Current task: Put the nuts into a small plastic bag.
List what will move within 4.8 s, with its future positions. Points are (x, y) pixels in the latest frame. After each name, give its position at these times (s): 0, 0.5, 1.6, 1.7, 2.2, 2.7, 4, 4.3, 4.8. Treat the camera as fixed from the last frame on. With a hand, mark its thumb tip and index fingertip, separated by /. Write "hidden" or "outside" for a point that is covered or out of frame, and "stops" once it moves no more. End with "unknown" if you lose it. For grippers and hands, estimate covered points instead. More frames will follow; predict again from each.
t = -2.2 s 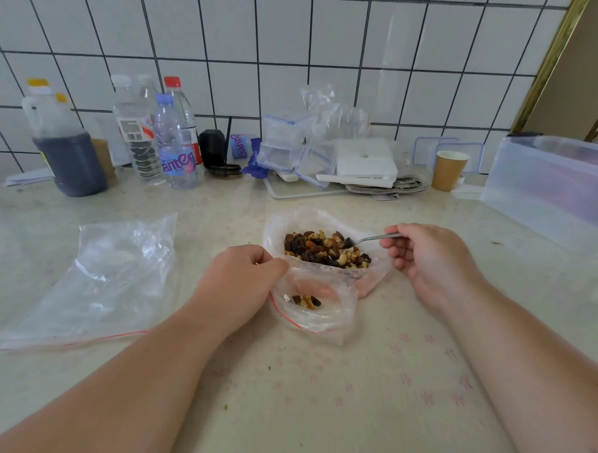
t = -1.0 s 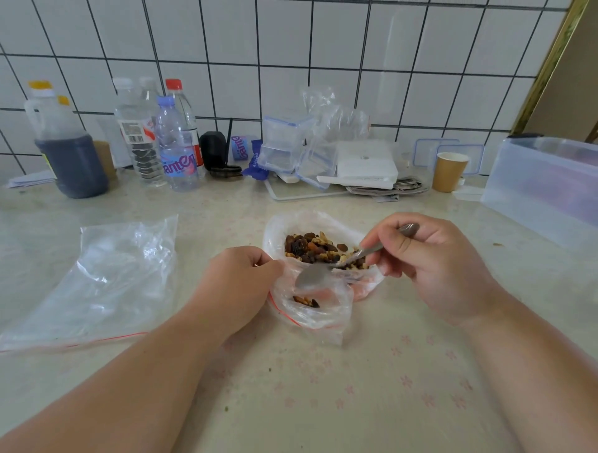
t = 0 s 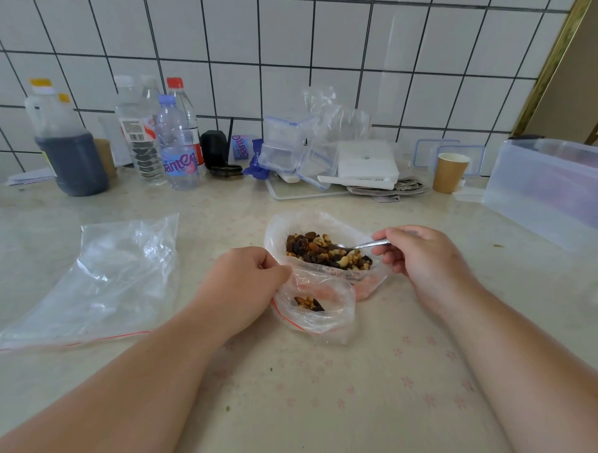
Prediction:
metal spoon: (366, 245) (372, 238) (381, 227) (373, 231) (373, 244) (366, 249) (368, 234) (372, 235) (370, 246)
right hand: (389, 235)/(373, 239) (405, 234)/(390, 235) (404, 214)/(388, 219) (390, 222)/(376, 223) (394, 225)/(378, 237) (386, 241)/(373, 245) (404, 209)/(380, 223) (387, 223)/(374, 226) (388, 230)/(373, 240)

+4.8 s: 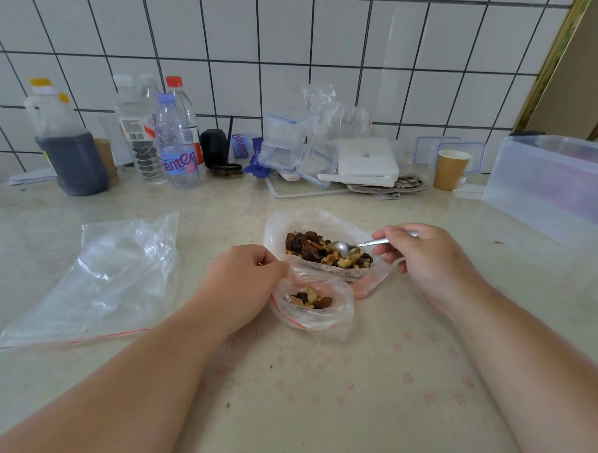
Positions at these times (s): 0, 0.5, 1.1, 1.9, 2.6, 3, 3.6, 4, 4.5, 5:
metal spoon: (370, 243) (365, 250) (361, 244) (380, 234) (371, 245) (372, 243) (357, 256) (334, 279) (379, 229) (358, 241)
right hand: (388, 227)/(373, 237) (385, 236)/(371, 245) (387, 221)/(375, 235) (399, 213)/(388, 227) (388, 223)/(377, 236) (394, 230)/(384, 237) (374, 232)/(368, 247) (353, 265)/(341, 274) (404, 209)/(388, 221) (370, 232)/(357, 235)

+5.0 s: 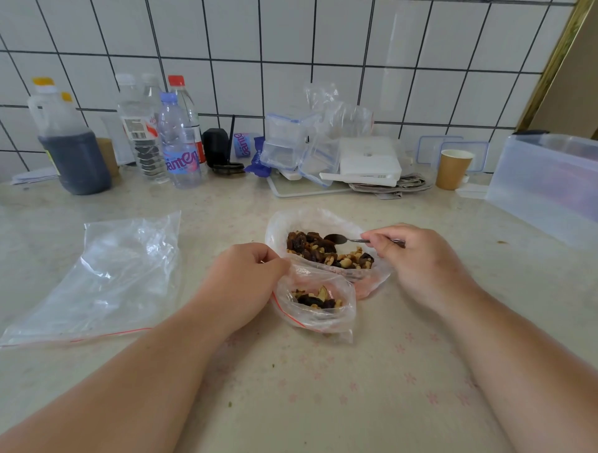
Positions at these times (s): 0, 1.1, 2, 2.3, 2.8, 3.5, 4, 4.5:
metal spoon: (361, 240) (372, 240) (352, 253) (377, 229) (373, 241) (367, 239) (359, 257) (371, 226)
left hand: (284, 263)/(281, 275) (285, 263)/(282, 276) (272, 244)/(272, 270) (288, 237)/(267, 275) (278, 246)/(266, 273) (277, 244)/(276, 268) (279, 248)/(275, 267) (281, 254)/(269, 271)
right hand: (372, 231)/(359, 234) (397, 231)/(385, 237) (380, 231)/(360, 244) (398, 219)/(383, 224) (389, 229)/(375, 233) (391, 231)/(383, 234) (376, 232)/(367, 243) (402, 208)/(389, 213)

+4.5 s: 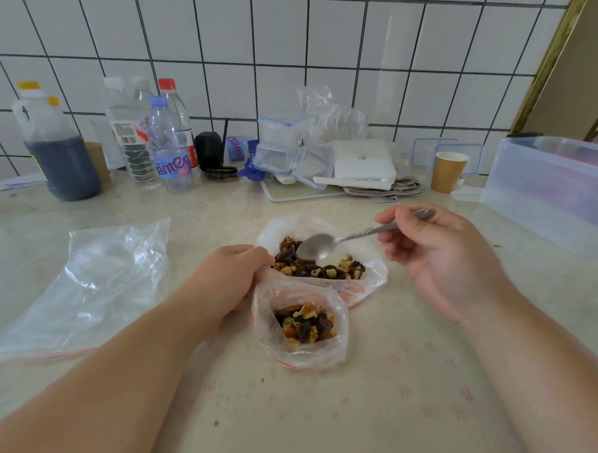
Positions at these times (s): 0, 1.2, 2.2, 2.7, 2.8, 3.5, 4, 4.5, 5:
metal spoon: (363, 234) (354, 253) (329, 287) (369, 239) (362, 243) (351, 255) (358, 242) (344, 271) (361, 243)
left hand: (272, 262)/(259, 280) (275, 255)/(266, 275) (274, 257)/(266, 284) (275, 255)/(268, 280) (275, 254)/(270, 281) (274, 253)/(265, 283) (277, 252)/(272, 283) (274, 255)/(265, 281) (274, 255)/(266, 284)
right hand: (395, 215)/(381, 221) (377, 242)/(362, 244) (348, 267)/(334, 277) (393, 223)/(378, 228) (378, 227)/(367, 231) (366, 239)/(352, 247) (388, 231)/(374, 235) (362, 240)/(351, 255) (391, 221)/(374, 227)

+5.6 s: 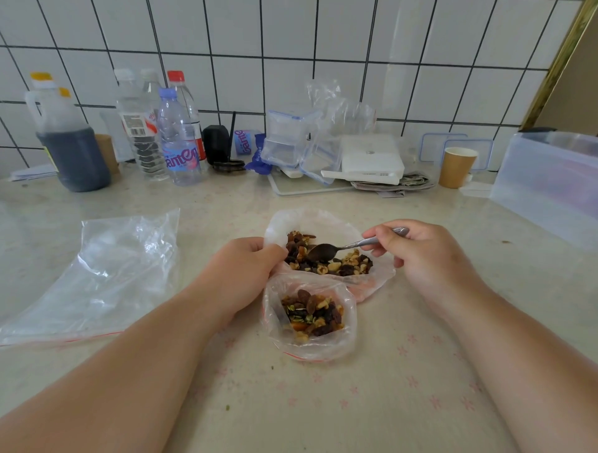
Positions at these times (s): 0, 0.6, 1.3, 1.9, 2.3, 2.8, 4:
metal spoon: (356, 245) (362, 249) (361, 255) (353, 270) (366, 238) (361, 248) (360, 259)
right hand: (378, 226)/(363, 235) (385, 235)/(373, 240) (387, 230)/(377, 242) (374, 249)/(363, 257) (384, 221)/(375, 228) (383, 231)/(369, 237) (383, 230)/(375, 245)

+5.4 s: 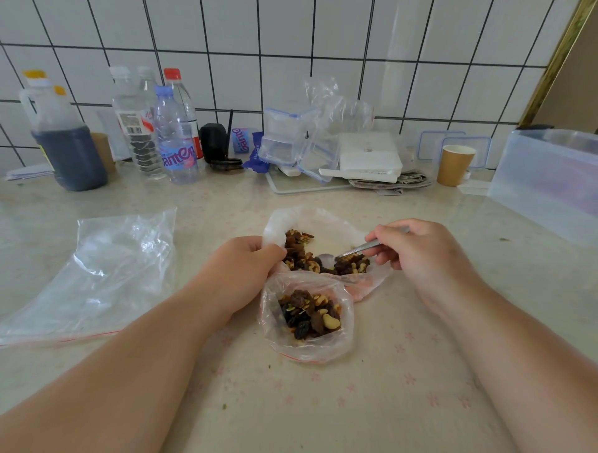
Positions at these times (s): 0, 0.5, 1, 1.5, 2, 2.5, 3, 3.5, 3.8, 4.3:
metal spoon: (359, 249) (358, 243) (359, 254) (361, 239) (348, 241) (350, 251) (360, 242) (354, 253) (344, 271) (367, 227)
small clear zip bag with rolled rim: (307, 317) (307, 317) (307, 317) (307, 317) (307, 317) (307, 317) (306, 317) (308, 302) (309, 304) (304, 307)
left hand: (283, 245)/(275, 269) (282, 246)/(276, 271) (282, 248)/(275, 275) (280, 249)/(272, 276) (282, 247)/(274, 271) (281, 241)/(275, 273) (275, 279)/(264, 300) (269, 269)/(271, 294) (267, 266)/(266, 292) (265, 271)/(263, 291)
right hand: (377, 231)/(365, 237) (382, 234)/(372, 237) (383, 224)/(375, 238) (394, 213)/(379, 220) (367, 226)/(353, 233) (365, 233)/(352, 241) (386, 233)/(375, 238) (375, 223)/(367, 237) (364, 250)/(353, 261) (401, 205)/(383, 211)

